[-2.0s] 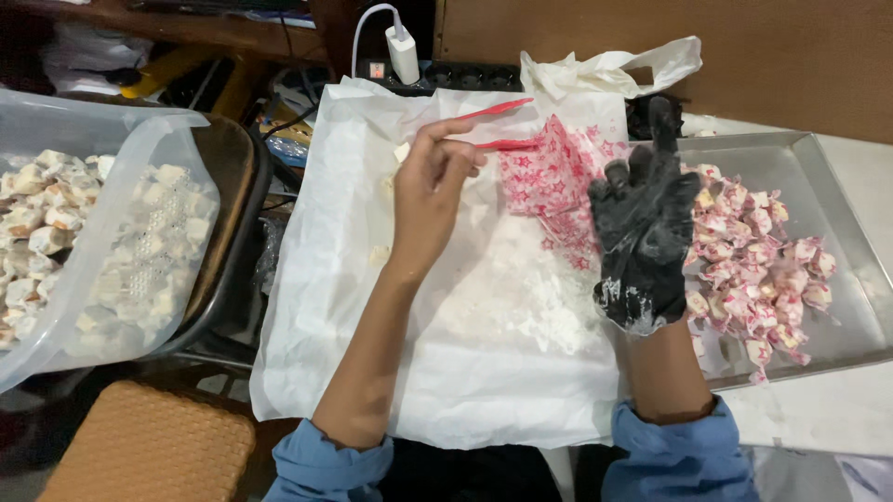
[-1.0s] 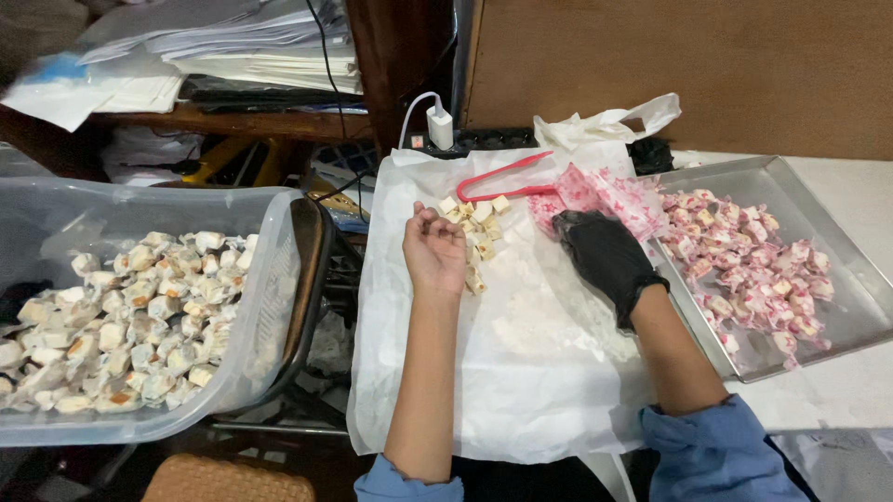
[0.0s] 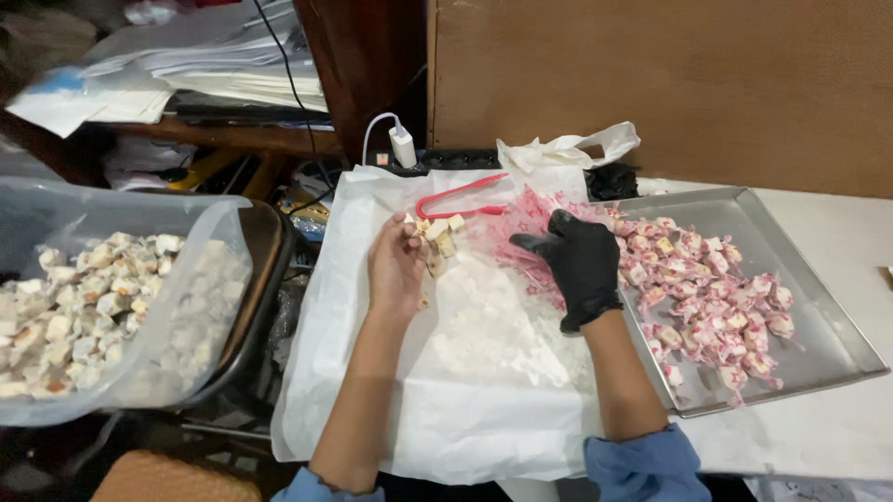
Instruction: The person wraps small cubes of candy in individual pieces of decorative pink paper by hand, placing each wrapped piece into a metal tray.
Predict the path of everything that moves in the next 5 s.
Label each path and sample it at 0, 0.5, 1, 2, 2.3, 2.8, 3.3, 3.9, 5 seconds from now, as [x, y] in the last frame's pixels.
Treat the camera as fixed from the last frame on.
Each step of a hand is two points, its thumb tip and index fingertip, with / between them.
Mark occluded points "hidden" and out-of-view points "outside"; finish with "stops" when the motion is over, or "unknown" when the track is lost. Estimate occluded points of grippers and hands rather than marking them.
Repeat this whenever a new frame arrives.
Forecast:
pink star-patterned paper wrapper: [527, 223] [517, 214] [389, 202] [434, 221] [464, 229] [485, 239] [498, 227] [503, 230] [505, 226]
cream candy cube: hidden hidden hidden [505, 260] [516, 251] [512, 250] [526, 239] [523, 240] [531, 230]
cream candy cube: hidden hidden hidden [500, 250] [499, 247] [491, 249] [505, 235] [445, 359] [445, 359]
left hand: [402, 225]/[402, 215] [506, 235]/[511, 231] [389, 186]/[396, 187] [421, 203]/[416, 205] [452, 223]/[458, 231] [486, 231]/[485, 255] [486, 223]/[495, 251] [484, 230]/[497, 247] [482, 224]/[502, 245]
right hand: [523, 244]/[551, 240] [483, 250]/[500, 232] [435, 307]/[435, 286] [494, 271]/[494, 241] [493, 264]/[500, 232] [503, 258]/[517, 232] [514, 243]/[531, 223] [509, 251]/[520, 223] [520, 249]/[547, 225]

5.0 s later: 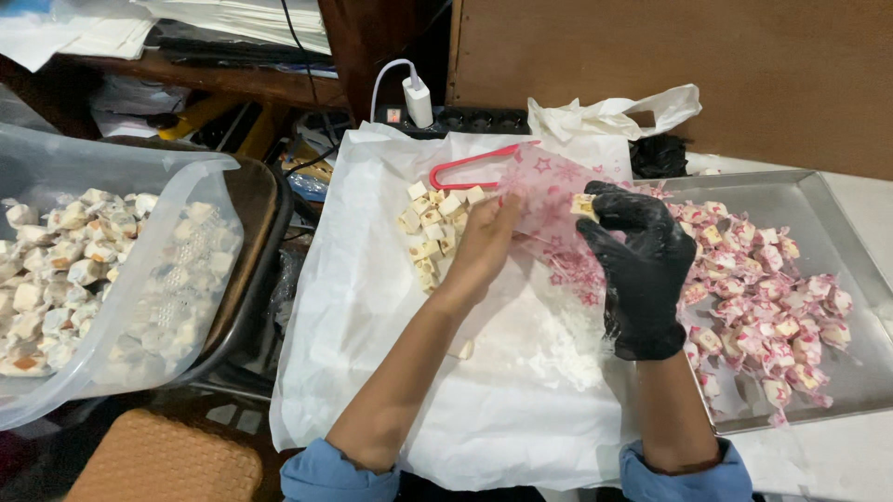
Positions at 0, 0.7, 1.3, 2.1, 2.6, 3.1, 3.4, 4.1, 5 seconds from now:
pink star-patterned paper wrapper: [548, 195] [557, 199] [562, 205] [574, 194] [574, 197] [552, 215] [544, 215] [555, 211] [560, 213]
cream candy cube: [583, 205] [564, 212] [562, 213] [562, 206] [561, 214] [555, 218] [551, 222] [555, 216] [559, 223]
left hand: [521, 191]/[541, 217] [527, 182]/[560, 200] [534, 214]/[553, 217] [539, 216]/[551, 187] [544, 218]/[552, 192] [540, 208]/[561, 221] [525, 203]/[551, 211] [532, 194]/[540, 217] [548, 221]/[566, 206]
right hand: [566, 226]/[604, 201] [556, 225]/[575, 206] [555, 217]/[574, 199] [559, 214]/[580, 199] [556, 224]/[572, 207] [551, 220]/[563, 197] [541, 232]/[557, 204] [546, 228]/[566, 201] [548, 224]/[572, 198]

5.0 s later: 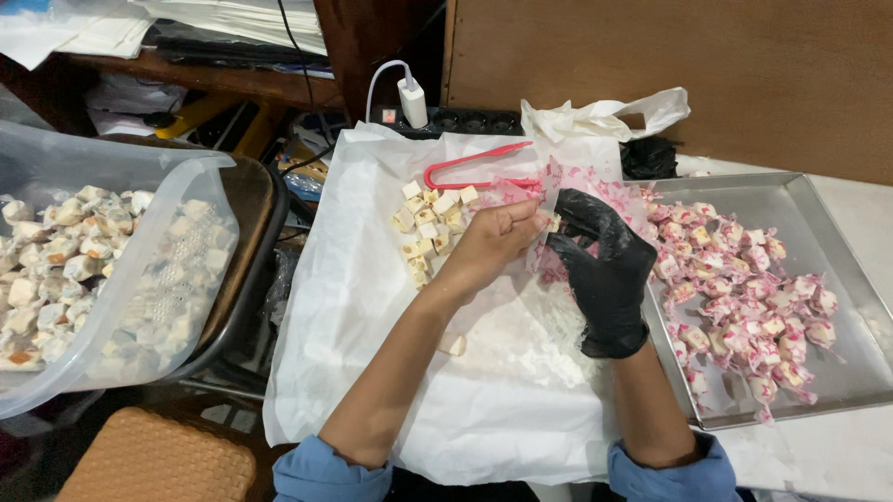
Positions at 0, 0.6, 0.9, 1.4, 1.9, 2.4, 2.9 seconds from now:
pink star-patterned paper wrapper: [554, 212] [555, 202] [553, 205] [548, 211] [534, 212] [527, 231] [528, 237]
cream candy cube: [553, 222] [537, 209] [539, 212] [541, 213] [536, 219] [528, 227] [521, 246]
left hand: [542, 220]/[560, 206] [533, 200]/[545, 187] [535, 207]/[536, 185] [539, 217]/[545, 202] [544, 230]/[539, 219] [524, 229]/[526, 230] [514, 209]/[531, 195]
right hand: [542, 224]/[566, 197] [544, 233]/[577, 185] [550, 227]/[583, 181] [533, 231]/[564, 188] [529, 242]/[547, 209] [526, 243]/[533, 218] [577, 229]/[574, 192]

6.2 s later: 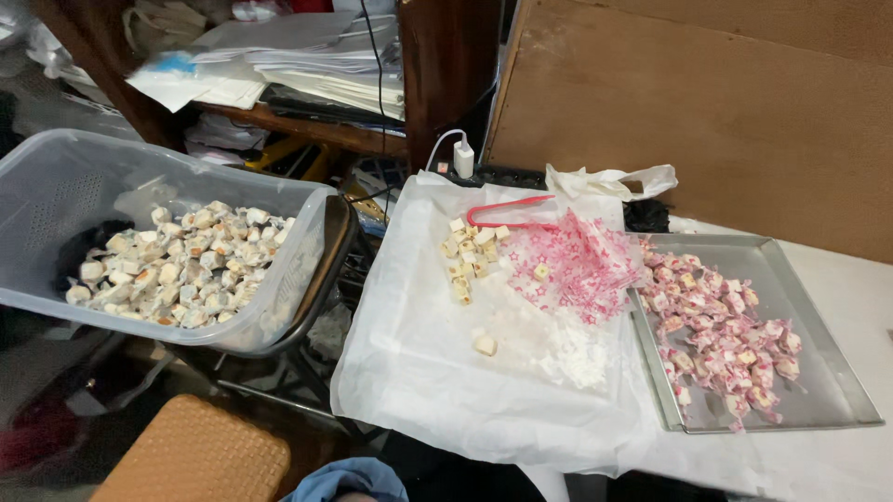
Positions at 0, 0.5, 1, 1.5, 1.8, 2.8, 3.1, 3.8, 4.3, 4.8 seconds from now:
pink star-patterned paper wrapper: [541, 265] [541, 265] [541, 265] [541, 265] [554, 250] [560, 237] [557, 234] [558, 222] [558, 220] [568, 213]
cream candy cube: [540, 271] [540, 271] [540, 271] [540, 271] [544, 263] [558, 237] [560, 235] [556, 229] [558, 225] [563, 226]

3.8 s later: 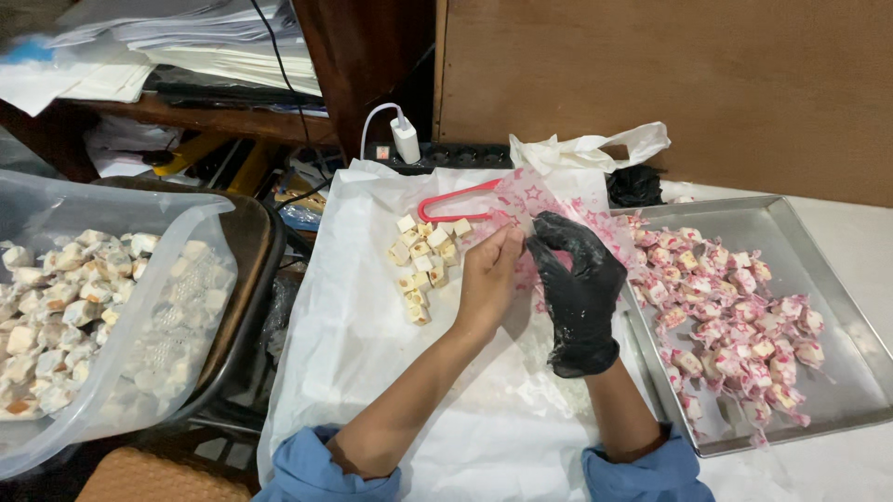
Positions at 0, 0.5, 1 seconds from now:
left hand: [511, 235]/[531, 241] [515, 225]/[538, 255] [530, 240]/[521, 212]

